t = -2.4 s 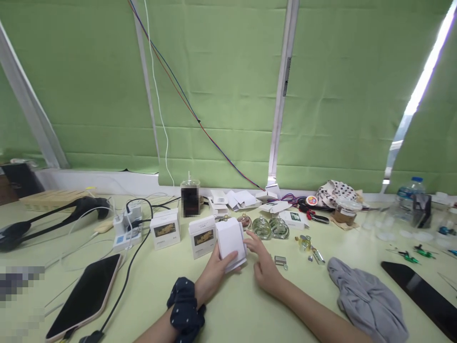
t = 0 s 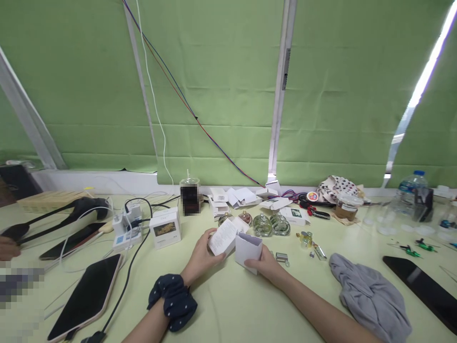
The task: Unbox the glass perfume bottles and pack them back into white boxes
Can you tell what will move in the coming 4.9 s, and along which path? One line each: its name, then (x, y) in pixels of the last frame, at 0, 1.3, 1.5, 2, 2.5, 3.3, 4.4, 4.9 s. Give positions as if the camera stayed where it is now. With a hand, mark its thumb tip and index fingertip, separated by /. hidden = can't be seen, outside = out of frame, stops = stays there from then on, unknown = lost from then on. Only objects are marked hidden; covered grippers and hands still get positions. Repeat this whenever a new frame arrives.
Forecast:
white cardboard box liner: (248, 252) (253, 269) (253, 276) (253, 272) (213, 233) (220, 230) (218, 230) (223, 226)
white printed perfume box: (224, 238) (223, 253) (219, 256) (220, 257) (220, 270) (220, 265) (221, 263) (228, 259)
left hand: (224, 253)/(219, 231) (223, 261)/(216, 248) (221, 256)/(208, 248) (223, 260)/(210, 245) (222, 255)/(212, 240) (212, 248)/(206, 249) (210, 244)/(216, 235) (215, 240)/(220, 232)
right hand: (246, 264)/(245, 242) (266, 301)/(248, 228) (266, 297)/(246, 231) (259, 285)/(247, 260) (211, 233)/(214, 218) (213, 237)/(218, 222) (224, 252)/(235, 238) (228, 243)/(234, 237)

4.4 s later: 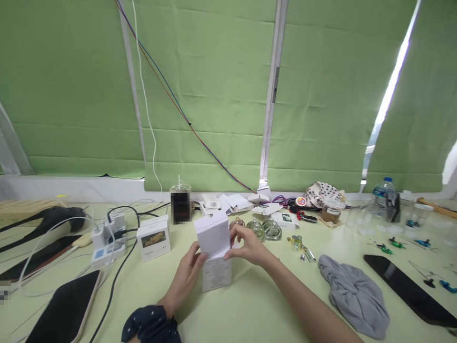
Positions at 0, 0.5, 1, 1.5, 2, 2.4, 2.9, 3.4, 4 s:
white cardboard box liner: (214, 237) (219, 233) (221, 236) (218, 239) (216, 253) (221, 256) hidden hidden hidden
white printed perfume box: (216, 272) (224, 267) (225, 268) (223, 269) (221, 276) (223, 273) (223, 270) (223, 265) (225, 264)
left hand: (206, 252)/(211, 242) (210, 247)/(215, 239) (217, 251)/(218, 242) (217, 254)/(219, 244) (215, 257)/(214, 245) (211, 266)/(215, 266) (216, 262)/(214, 263) (215, 262)/(216, 258) (214, 261)/(217, 255)
right hand: (221, 259)/(230, 244) (224, 249)/(230, 243) (226, 239)/(219, 223) (222, 238)/(219, 218) (224, 253)/(219, 257) (223, 271)/(220, 261) (261, 241)/(257, 241) (299, 234)/(297, 237) (304, 253)/(304, 255)

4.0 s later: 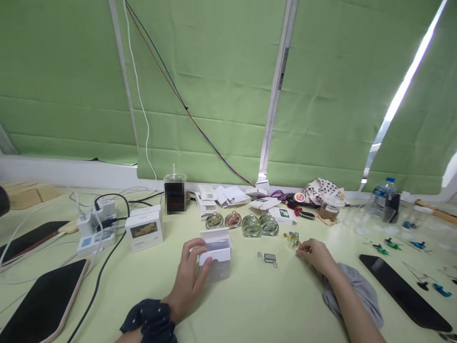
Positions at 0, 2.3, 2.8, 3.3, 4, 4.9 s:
white printed perfume box: (217, 260) hidden hidden (172, 272) (174, 270) (185, 260)
right hand: (299, 250)/(298, 252) (302, 233)/(301, 237) (293, 230)/(292, 232) (288, 231)/(282, 232) (213, 213)/(211, 212) (211, 212)/(211, 211)

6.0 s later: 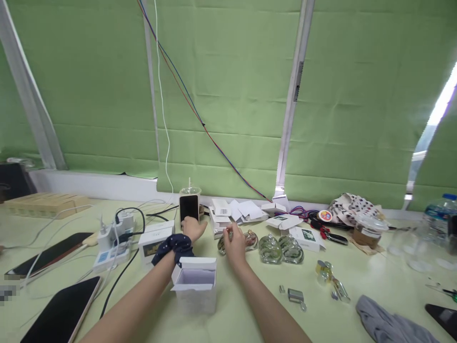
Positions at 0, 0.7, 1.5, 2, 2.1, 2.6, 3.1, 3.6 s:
left hand: (204, 221)/(194, 217) (201, 207)/(178, 202) (190, 215)/(183, 213) (195, 215)/(181, 212) (199, 214)/(176, 210) (201, 208)/(181, 206) (200, 214)/(180, 210) (200, 208)/(179, 204)
right hand: (227, 231)/(225, 231) (227, 230)/(225, 230) (224, 235)/(225, 230) (222, 241)/(226, 229) stops

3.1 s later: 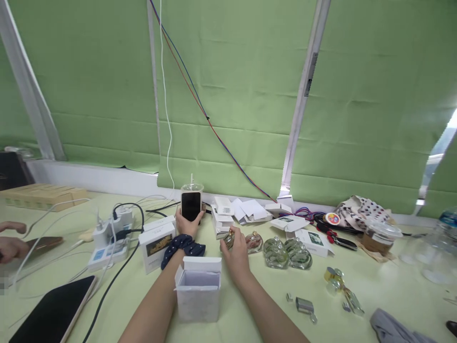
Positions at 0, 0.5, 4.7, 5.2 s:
left hand: (202, 212)/(181, 206) (202, 205)/(180, 200) (194, 216)/(175, 215) (198, 230)/(194, 221)

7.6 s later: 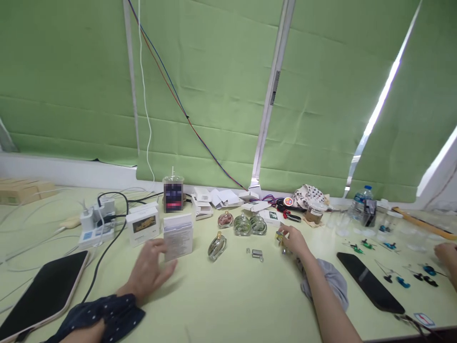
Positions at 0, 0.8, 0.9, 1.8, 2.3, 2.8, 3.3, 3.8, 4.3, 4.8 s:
gold perfume bottle cap: (281, 236) (267, 227) (248, 227) (222, 239) (222, 240) (223, 240) (224, 245) stops
left hand: (174, 259)/(168, 252) (219, 250)/(218, 241) (219, 250)/(218, 242) (222, 254)/(222, 246) (221, 255)/(222, 246) (218, 261)/(221, 244) (169, 255)/(165, 244) (171, 248)/(166, 228) (172, 252)/(166, 233) (179, 245)/(169, 232)
right hand: (287, 238)/(279, 233) (267, 225)/(266, 223) (250, 224)/(249, 222) (224, 237)/(220, 234) (224, 239)/(220, 238) (223, 244)/(221, 239) (225, 259)/(222, 239) stops

